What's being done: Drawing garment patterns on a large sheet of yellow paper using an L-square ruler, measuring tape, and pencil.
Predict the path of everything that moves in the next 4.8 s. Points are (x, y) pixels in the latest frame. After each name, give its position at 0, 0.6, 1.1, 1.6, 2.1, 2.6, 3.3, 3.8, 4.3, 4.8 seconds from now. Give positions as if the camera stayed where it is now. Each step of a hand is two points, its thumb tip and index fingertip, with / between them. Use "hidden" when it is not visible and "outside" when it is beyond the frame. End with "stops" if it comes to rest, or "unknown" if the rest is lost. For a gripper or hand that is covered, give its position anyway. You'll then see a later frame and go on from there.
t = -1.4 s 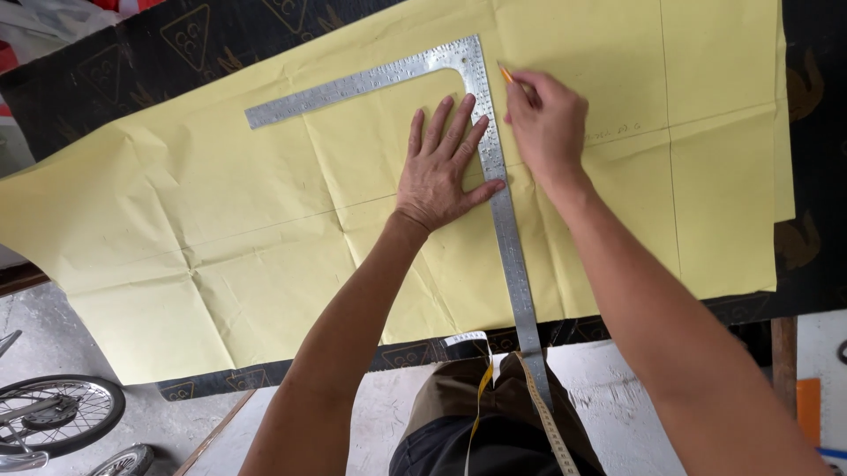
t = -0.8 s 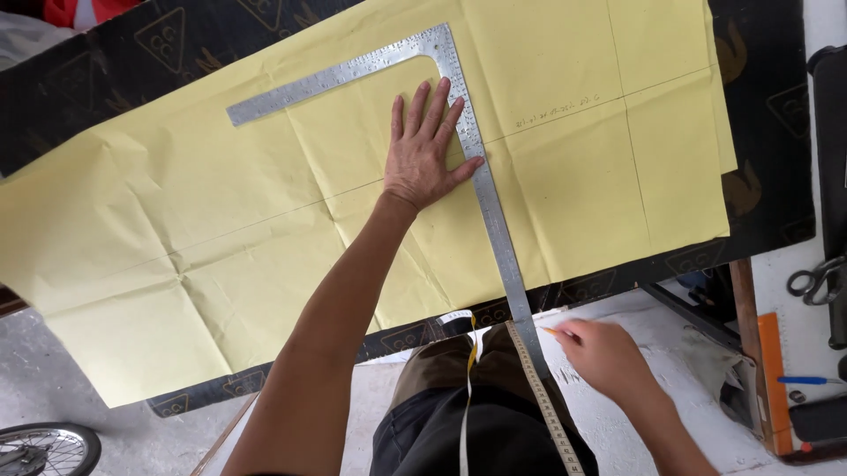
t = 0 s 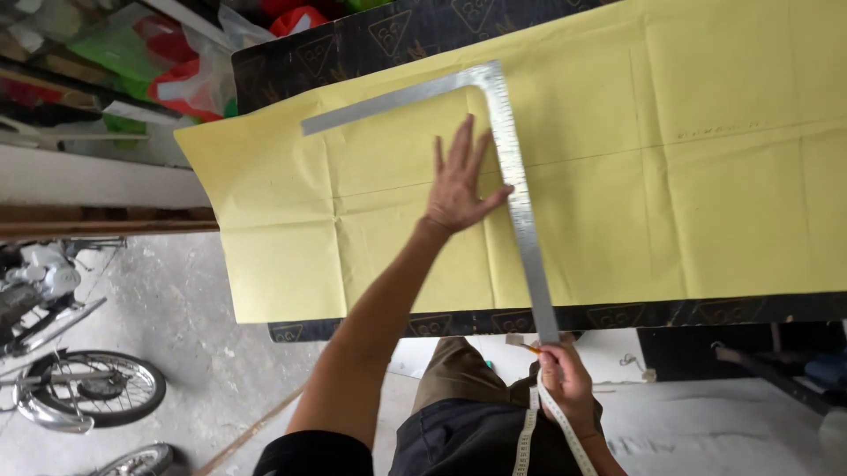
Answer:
metal L-square ruler: (515, 181) (450, 196) (451, 199) (453, 196) (452, 194) (452, 195) (479, 189) (322, 193) (314, 198) (311, 205)
short yellow pencil: (532, 349) (455, 350) (536, 312) (508, 199) (484, 176) (461, 164) (487, 350) (338, 328) (318, 365) (301, 368)
left hand: (513, 188)/(491, 128) (457, 201)/(449, 144) (458, 204)/(449, 144) (462, 202)/(450, 142) (460, 201)/(450, 141) (461, 202)/(450, 142) (481, 202)/(473, 139) (323, 195)/(309, 142) (313, 201)/(309, 152) (315, 213)/(307, 160)
right hand: (543, 357)/(538, 351) (461, 354)/(456, 350) (539, 327)/(539, 316) (512, 206)/(512, 203) (486, 186)/(488, 177) (466, 169)/(468, 183) (492, 354)/(491, 353) (344, 332)/(339, 330) (321, 361)/(323, 368) (306, 365)/(304, 369)

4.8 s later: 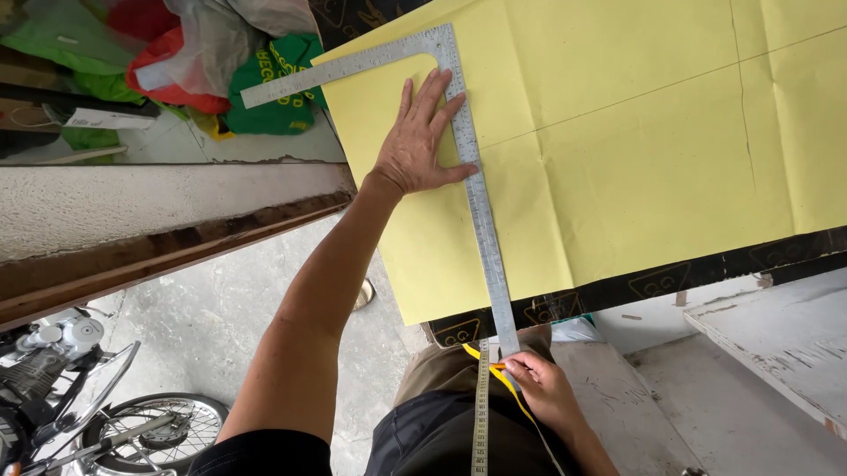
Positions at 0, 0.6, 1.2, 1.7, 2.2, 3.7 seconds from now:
metal L-square ruler: (470, 159) (468, 158) (467, 154) (467, 152) (468, 154) (433, 163)
short yellow pencil: (498, 368) (518, 364) (496, 123) (463, 72) (517, 288) (439, 97)
left hand: (479, 168)/(466, 95) (477, 168)/(460, 94) (477, 168)/(458, 92) (479, 169)/(460, 90) (476, 169)/(458, 93) (444, 175)/(423, 104)
right hand: (508, 362)/(497, 367) (532, 364)/(522, 357) (504, 132)/(499, 120) (469, 78)/(463, 69) (530, 293)/(514, 292) (440, 103)/(438, 93)

